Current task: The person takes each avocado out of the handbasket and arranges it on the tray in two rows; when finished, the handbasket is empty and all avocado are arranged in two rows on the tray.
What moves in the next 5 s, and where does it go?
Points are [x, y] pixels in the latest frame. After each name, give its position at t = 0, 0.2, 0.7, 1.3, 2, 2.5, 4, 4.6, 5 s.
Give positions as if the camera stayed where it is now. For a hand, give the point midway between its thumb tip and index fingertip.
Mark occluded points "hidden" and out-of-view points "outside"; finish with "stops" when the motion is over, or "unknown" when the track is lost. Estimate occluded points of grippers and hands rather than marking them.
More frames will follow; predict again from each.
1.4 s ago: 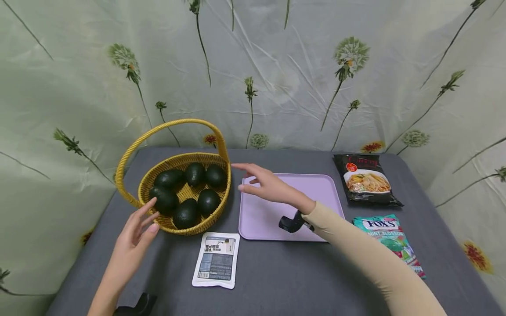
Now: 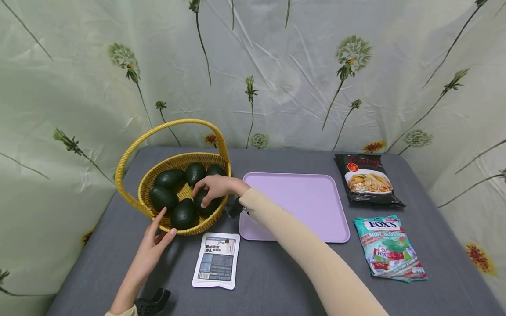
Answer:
dark green avocado: [206, 202] [206, 197] [244, 179] [263, 188] [261, 190] [251, 188] stops
dark green avocado: [183, 214] [183, 214] [183, 214] [183, 214] [183, 214] [183, 214] [185, 214] [196, 198] [264, 179]
right hand: [193, 201] [195, 194] [239, 174] [258, 184] [257, 183] [260, 176] [178, 210] [188, 194] [258, 175]

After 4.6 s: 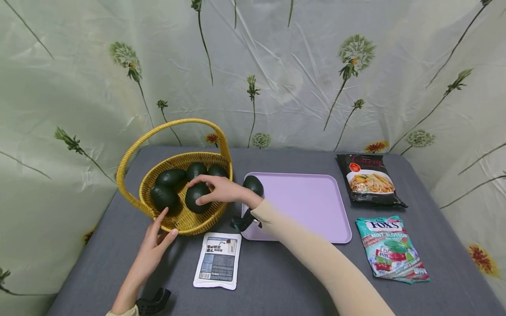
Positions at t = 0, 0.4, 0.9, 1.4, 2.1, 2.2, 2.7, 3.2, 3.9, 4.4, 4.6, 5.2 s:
dark green avocado: [198, 197] [266, 179] [291, 189] stops
dark green avocado: [217, 173] [217, 173] [217, 173] [217, 173] [217, 173] [217, 173] [217, 173] [217, 173] [211, 184] [211, 177] [225, 173] [314, 176]
right hand: [189, 194] [259, 175] [285, 183] [285, 184] [289, 176] [288, 174] [245, 168] [200, 170] [197, 183] [200, 176] [215, 170] [308, 171]

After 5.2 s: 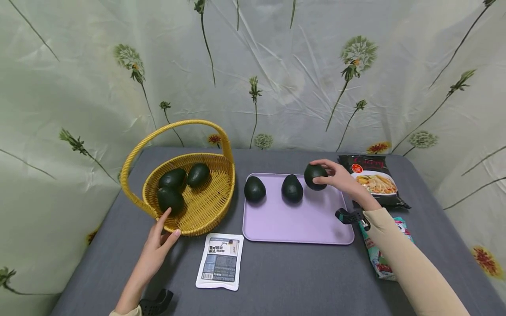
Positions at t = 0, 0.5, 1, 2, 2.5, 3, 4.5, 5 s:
dark green avocado: [316, 176] [332, 189] stops
right hand: [310, 172] [327, 185] [324, 186] [328, 179] [293, 170] [220, 170] [192, 185] [187, 181]

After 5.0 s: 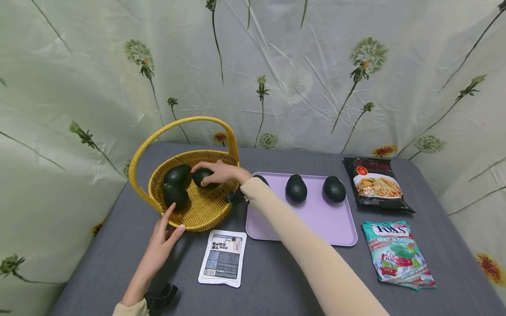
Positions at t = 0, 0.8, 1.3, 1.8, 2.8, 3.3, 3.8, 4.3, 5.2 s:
dark green avocado: [206, 178] [264, 188] [266, 217] stops
dark green avocado: [176, 197] [176, 197] [176, 197] [176, 197] [176, 197] [176, 197] [176, 197] [175, 196] [190, 197]
right hand: [192, 177] [257, 184] [258, 214] [254, 218] [260, 206] [231, 183] [184, 187] [166, 197] [179, 194]

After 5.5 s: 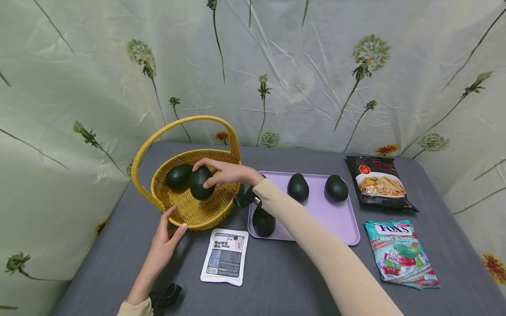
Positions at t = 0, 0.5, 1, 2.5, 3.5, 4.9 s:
dark green avocado: [202, 183] [254, 174] [311, 190] [299, 222] [304, 223] [303, 225]
right hand: [195, 179] [250, 167] [308, 182] [298, 217] [299, 220] [230, 177]

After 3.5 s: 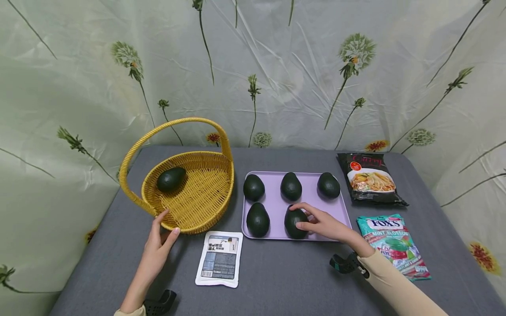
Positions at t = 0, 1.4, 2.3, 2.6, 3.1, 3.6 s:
dark green avocado: [172, 180] [172, 180] [169, 182] [170, 193] [204, 177] [279, 176]
right hand: [292, 218] [221, 178] [161, 179] [158, 190] [193, 172] [275, 172]

